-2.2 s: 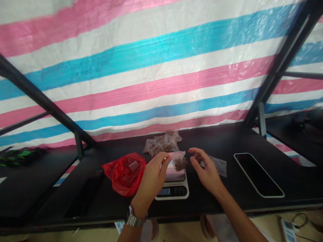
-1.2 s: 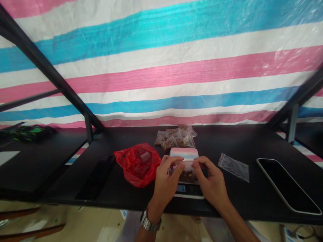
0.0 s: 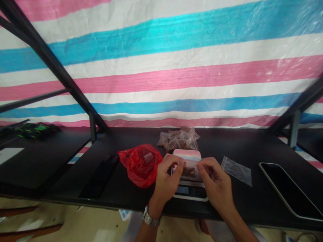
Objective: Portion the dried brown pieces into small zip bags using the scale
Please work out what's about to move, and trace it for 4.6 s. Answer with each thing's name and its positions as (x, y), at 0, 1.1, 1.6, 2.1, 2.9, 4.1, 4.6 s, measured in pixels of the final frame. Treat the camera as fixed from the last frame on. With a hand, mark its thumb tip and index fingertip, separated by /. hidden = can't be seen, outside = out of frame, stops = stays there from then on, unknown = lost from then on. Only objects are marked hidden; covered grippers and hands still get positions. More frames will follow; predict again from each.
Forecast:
small clear zip bag: (189, 170) (190, 174) (188, 171) (186, 169) (191, 145) (200, 140) (202, 142)
left hand: (183, 161)/(185, 165) (188, 167)/(191, 175) (184, 162)/(186, 165) (181, 160)/(183, 162) (148, 158)/(159, 160) (126, 166)/(135, 169) (132, 166)/(126, 159)
right hand: (198, 164)/(197, 169) (191, 168)/(191, 171) (190, 165)/(190, 168) (192, 163)/(192, 167) (197, 140)/(194, 142) (199, 134)/(200, 133) (154, 162)/(157, 158)

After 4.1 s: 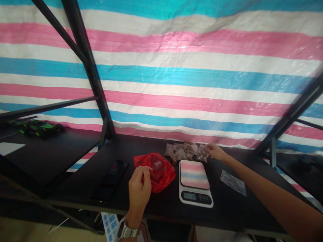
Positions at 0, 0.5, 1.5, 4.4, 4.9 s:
left hand: (147, 167)/(152, 172) (147, 170)/(141, 163) (136, 176)/(137, 168) outside/(185, 241) unknown
right hand: (202, 148)/(203, 148) (166, 168)/(167, 166) (177, 157)/(169, 161) unknown

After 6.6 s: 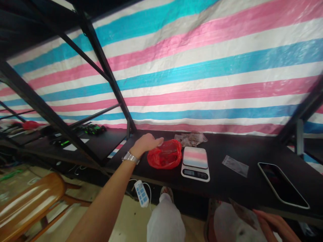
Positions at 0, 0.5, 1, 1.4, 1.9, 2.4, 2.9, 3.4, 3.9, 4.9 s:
small clear zip bag: hidden hidden (216, 215) (201, 219) (193, 190) (190, 143) (184, 138) (173, 138) (170, 147) (168, 146)
red plastic bag: (165, 155) (165, 155) (165, 155) (165, 155) (165, 155) (165, 155) (165, 155) (165, 155) (164, 153) (160, 151)
left hand: (162, 138)/(154, 148) (152, 159)/(148, 156) (198, 213)/(199, 219) (202, 213)/(198, 224) (195, 184)/(190, 195) (194, 136)/(191, 142) (183, 136)/(183, 142) (173, 131)/(173, 137) (156, 152)/(155, 143) (151, 154)/(153, 144)

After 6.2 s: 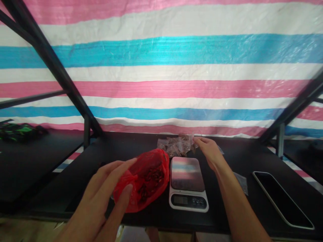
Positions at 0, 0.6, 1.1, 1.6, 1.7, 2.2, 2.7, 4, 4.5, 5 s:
small clear zip bag: (190, 143) (168, 184) (167, 192) (162, 191) (161, 182) (162, 174) (156, 169) (147, 176) (148, 167) (149, 163)
left hand: (130, 184)/(134, 162) (171, 164)/(166, 178) (169, 169)/(163, 184) (165, 173)/(159, 185) (163, 172)/(159, 184) (155, 172)/(149, 183) (143, 167)/(143, 177) (139, 167)/(145, 167) (142, 167)/(150, 166) (142, 171)/(145, 165)
right hand: (192, 137)/(189, 141) (159, 179)/(165, 188) (158, 181)/(163, 187) (154, 183)/(161, 186) (156, 180)/(162, 186) (168, 169)/(178, 179) (160, 162)/(160, 165) (150, 170)/(147, 170) (150, 169)/(143, 164) (154, 166)/(147, 166)

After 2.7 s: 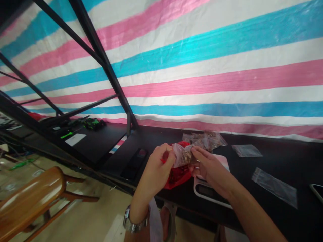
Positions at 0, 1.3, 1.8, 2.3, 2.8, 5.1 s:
small clear zip bag: (183, 155) (176, 162) (176, 156) (177, 153) (176, 153) (251, 164)
left hand: (173, 152)/(173, 160) (168, 154)/(172, 155) (170, 154)/(177, 155) (170, 158)/(172, 154) (169, 159)/(179, 157) (158, 151)/(159, 150)
right hand: (187, 149)/(187, 154) (178, 158)/(174, 157) (177, 157)/(171, 153) (180, 155)/(175, 155) (179, 156)/(172, 155) (208, 175)/(200, 181)

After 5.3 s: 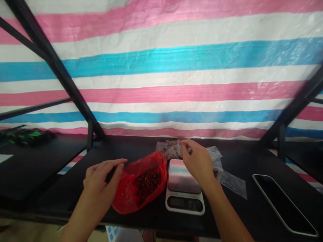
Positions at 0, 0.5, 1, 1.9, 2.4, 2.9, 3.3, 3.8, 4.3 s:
small clear zip bag: hidden (173, 149) (162, 160) (157, 165) (152, 163) (145, 173) (145, 177) (145, 172) (210, 148)
left hand: (122, 165)/(126, 162) (116, 164)/(122, 162) (167, 164)/(163, 177) (153, 165)/(153, 179) (131, 172)/(136, 169) (125, 175)/(129, 167) (136, 180)/(141, 171) (139, 174)/(144, 175) (120, 171)/(124, 167)
right hand: (181, 146)/(176, 148) (171, 146)/(173, 153) (156, 170)/(163, 175) (163, 152)/(163, 156) (156, 161)/(159, 158) (149, 169)/(147, 171) (150, 170)/(143, 170) (149, 169)/(146, 171) (209, 151)/(217, 145)

